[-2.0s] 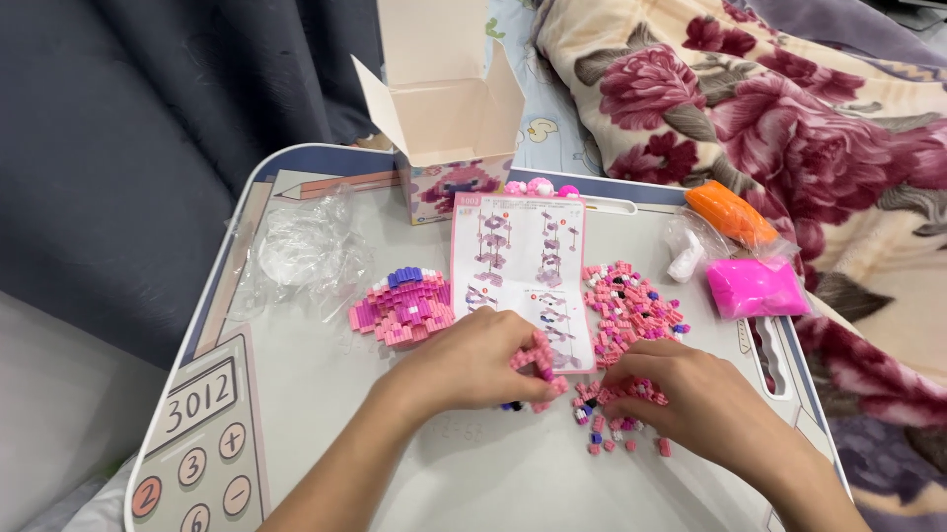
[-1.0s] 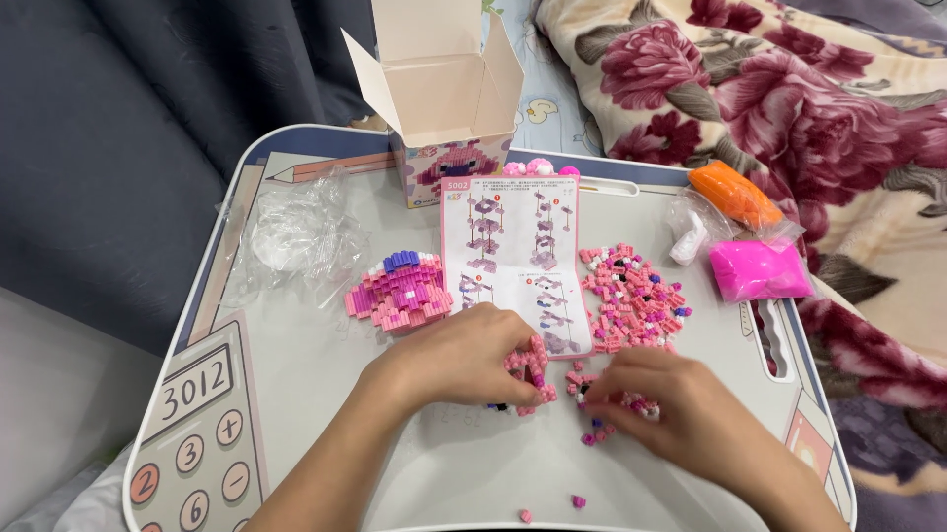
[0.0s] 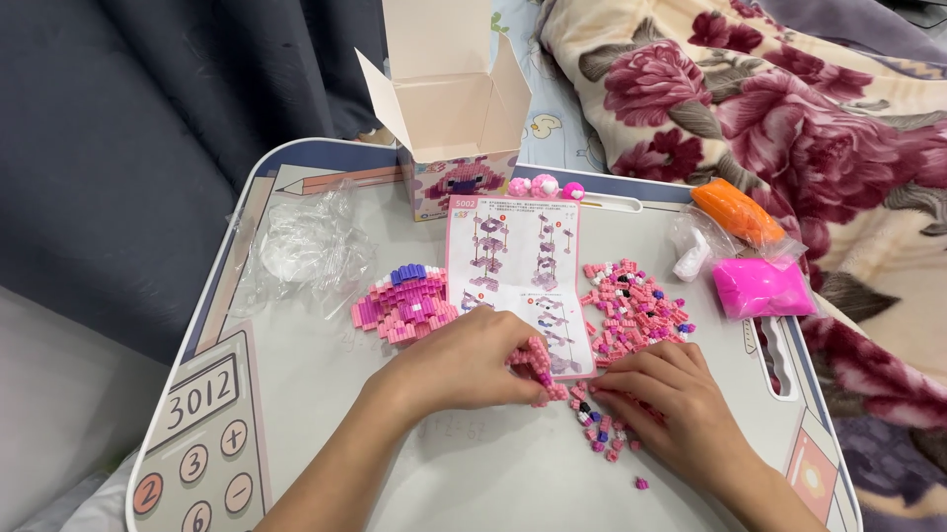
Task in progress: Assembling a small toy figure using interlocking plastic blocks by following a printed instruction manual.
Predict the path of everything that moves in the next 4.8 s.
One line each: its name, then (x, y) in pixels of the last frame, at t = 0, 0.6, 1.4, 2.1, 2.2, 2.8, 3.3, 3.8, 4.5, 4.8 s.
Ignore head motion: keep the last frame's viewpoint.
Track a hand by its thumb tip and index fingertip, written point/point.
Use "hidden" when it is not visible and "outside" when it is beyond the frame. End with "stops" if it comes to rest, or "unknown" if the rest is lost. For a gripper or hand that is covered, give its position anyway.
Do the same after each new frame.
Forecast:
flat pink block ring with black, white and blue face: (536, 366) (559, 302) (559, 305) (558, 306) (558, 306) (550, 298) (548, 304) (546, 300) (552, 295) (548, 306)
left hand: (540, 399)/(501, 376) (562, 281)/(570, 271) (566, 280)/(572, 271) (568, 284)/(577, 274) (568, 285)/(577, 275) (564, 284)/(569, 267) (565, 291)/(573, 277) (564, 286)/(566, 265) (556, 281)/(558, 247) (539, 292)/(541, 272)
right hand: (600, 399)/(596, 385) (628, 292)/(618, 275) (620, 271)/(605, 265) (618, 274)/(610, 268) (618, 274)/(609, 268) (604, 276)/(601, 240) (602, 283)/(602, 252) (599, 280)/(600, 252) (600, 279)/(620, 260) (609, 294)/(599, 276)

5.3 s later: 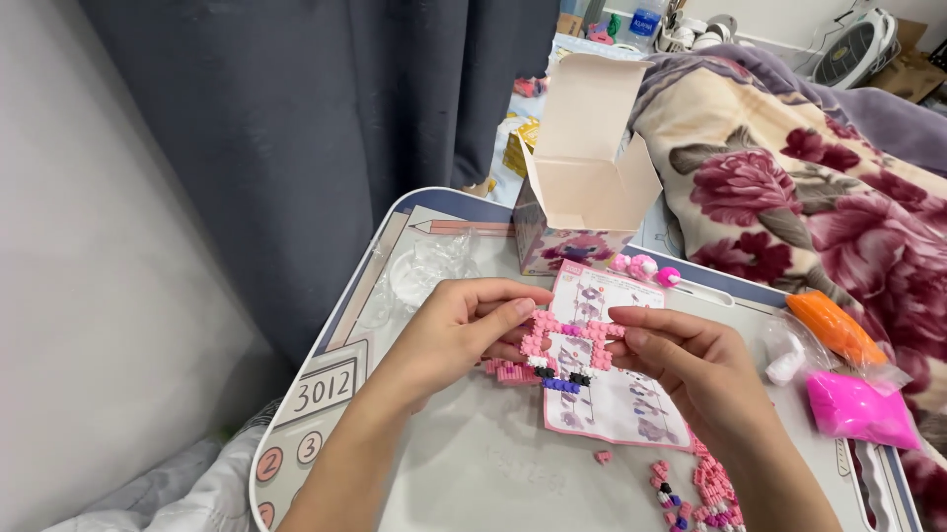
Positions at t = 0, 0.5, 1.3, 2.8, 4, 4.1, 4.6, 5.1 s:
flat pink block ring with black, white and blue face: (568, 349) (505, 298) (443, 284) (448, 289) (427, 319) (403, 297) (391, 297) (388, 335)
pink and magenta block figure body: (512, 368) (512, 368) (512, 368) (512, 368) (512, 368) (512, 368) (396, 370) (352, 381)
pink-bordered instruction sheet: (614, 359) (614, 359) (524, 306) (529, 316) (511, 388) stops
left hand: (532, 303)/(555, 300) (464, 268)/(482, 254) (387, 247)/(411, 233) (395, 249)/(417, 235) (375, 273)/(391, 261) (348, 260)/(362, 247) (334, 256)/(349, 244) (324, 307)/(344, 288)
right hand: (634, 339)/(614, 315) (642, 271)/(633, 267) (591, 377)/(606, 351) (594, 389)/(605, 367) (570, 335)/(569, 333) (537, 332)/(536, 313) (433, 398)/(433, 365) (468, 376)/(467, 331)

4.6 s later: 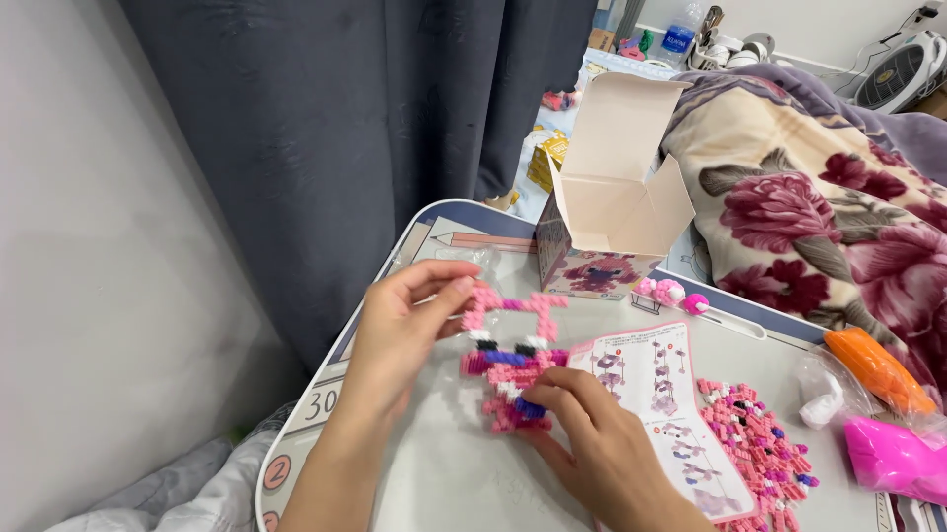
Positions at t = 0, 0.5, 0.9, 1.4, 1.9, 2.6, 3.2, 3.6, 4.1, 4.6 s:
flat pink block ring with black, white and blue face: (511, 325) (501, 358) (510, 368) (496, 355) (486, 364) (499, 371) stops
pink and magenta block figure body: (515, 390) (506, 388) (506, 388) (506, 388) (490, 381) (503, 384) (501, 387) (505, 386) (508, 389) (505, 395)
left hand: (471, 281)/(481, 272) (453, 322)/(469, 309) (464, 341)/(486, 325) (454, 331)/(465, 317) (445, 328)/(457, 315) (512, 421)/(514, 328) (495, 411)/(505, 357) (489, 405)/(509, 347) (493, 411)/(511, 358) (498, 424)/(505, 352)
right hand: (523, 425)/(530, 394) (561, 411)/(569, 369) (541, 405)/(543, 322) (528, 408)/(532, 332) (515, 384)/(511, 339) (543, 369)/(529, 330) (535, 365)/(531, 332) (536, 362)/(533, 334) (539, 364)/(535, 340) (520, 354)/(512, 346)

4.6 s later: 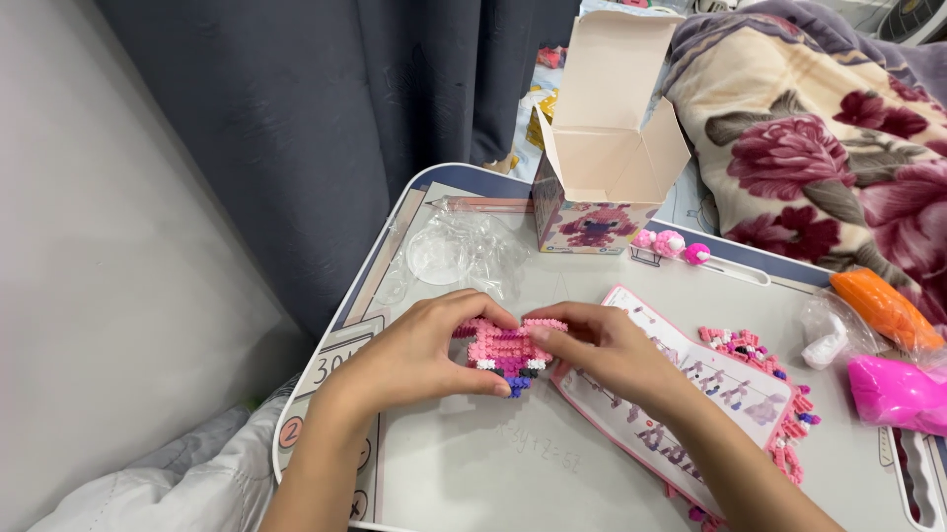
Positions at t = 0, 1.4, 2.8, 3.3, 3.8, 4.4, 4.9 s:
flat pink block ring with black, white and blue face: (511, 349) (539, 377) (562, 388) (561, 389) (556, 393) (549, 383) (626, 352)
pink and magenta block figure body: (509, 365) (521, 339) (551, 350) (550, 350) (548, 354) (540, 350) (581, 335)
left hand: (508, 398)/(515, 328) (520, 387)/(537, 330) (543, 397)/(548, 361) (545, 397)/(546, 363) (553, 401)/(543, 362) (554, 399)/(541, 354) (567, 384)/(553, 323)
right hand: (530, 330)/(523, 323) (542, 387)/(538, 346) (557, 401)/(562, 356) (558, 403)/(561, 357) (583, 415)/(571, 364) (592, 419)/(574, 361) (606, 396)/(628, 273)

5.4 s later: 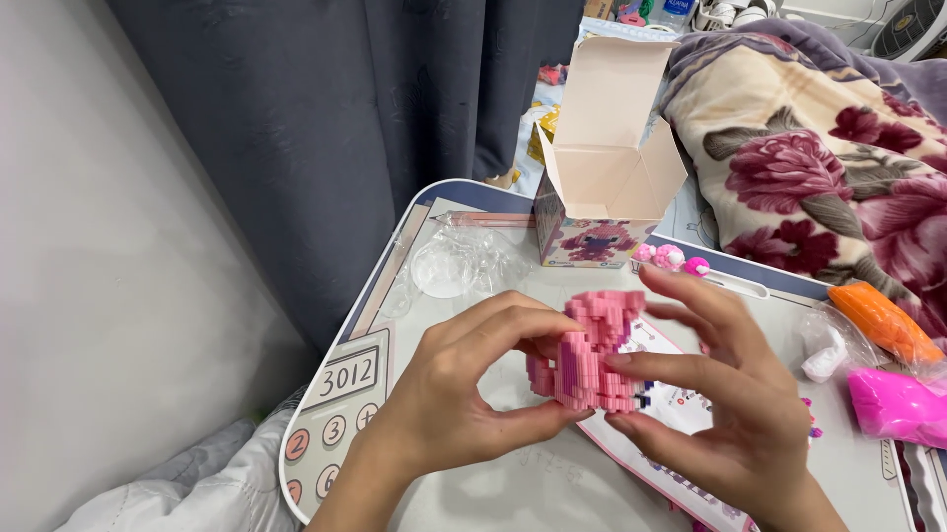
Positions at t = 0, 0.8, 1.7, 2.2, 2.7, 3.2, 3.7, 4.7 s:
flat pink block ring with black, white and blue face: (621, 369) (625, 362) (630, 379) (634, 356) (639, 374) (630, 360) (602, 368) (601, 375)
pink and magenta block figure body: (583, 356) (579, 342) (581, 354) (594, 335) (601, 350) (590, 336) (598, 328) (603, 336)
left hand: (592, 404)/(581, 336) (609, 412)/(577, 326) (602, 424)/(581, 336) (593, 396)/(572, 315) (598, 404)/(583, 334) (582, 393)/(558, 322) (599, 381)/(597, 339) (595, 384)/(590, 348)
right hand: (611, 416)/(616, 362) (624, 397)/(625, 351) (596, 411)/(601, 374) (622, 407)/(631, 335) (620, 404)/(620, 357) (624, 432)/(631, 324) (607, 390)/(614, 341) (606, 405)/(616, 333)

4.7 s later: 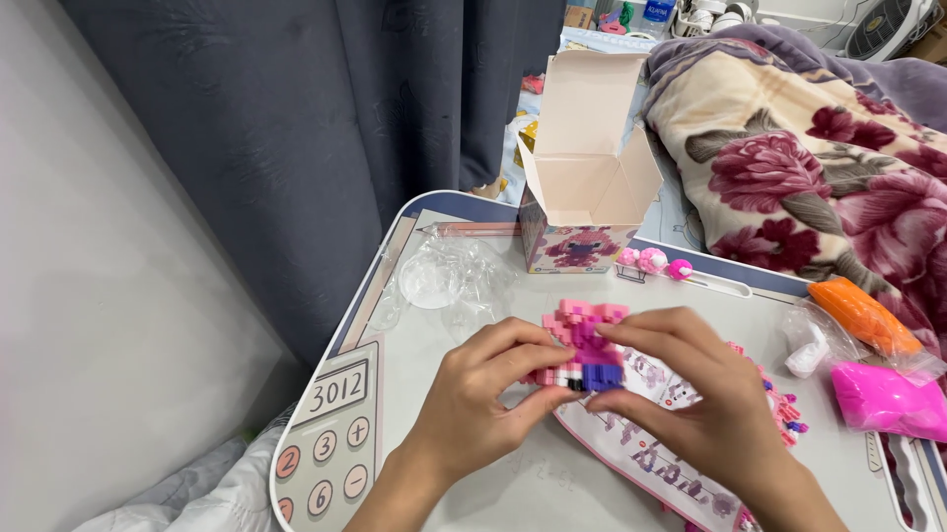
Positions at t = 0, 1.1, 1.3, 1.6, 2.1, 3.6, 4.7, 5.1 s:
flat pink block ring with black, white and blue face: (583, 378) (600, 368) (603, 367) (605, 369) (600, 368) (574, 367) (586, 397) (583, 391)
pink and magenta block figure body: (583, 340) (598, 327) (605, 323) (596, 321) (592, 320) (567, 322) (587, 349) (583, 342)
left hand: (577, 387)/(570, 352) (584, 377)/(578, 347) (583, 372)/(579, 341) (602, 385)/(598, 343) (601, 379)/(592, 348) (584, 374)/(571, 333) (611, 392)/(591, 298) (627, 412)/(587, 285)
right hand: (589, 408)/(596, 337) (609, 382)/(608, 352) (609, 386)/(611, 349) (627, 381)/(613, 347) (619, 370)/(607, 348) (607, 381)/(605, 326) (624, 413)/(633, 375) (625, 403)/(623, 370)

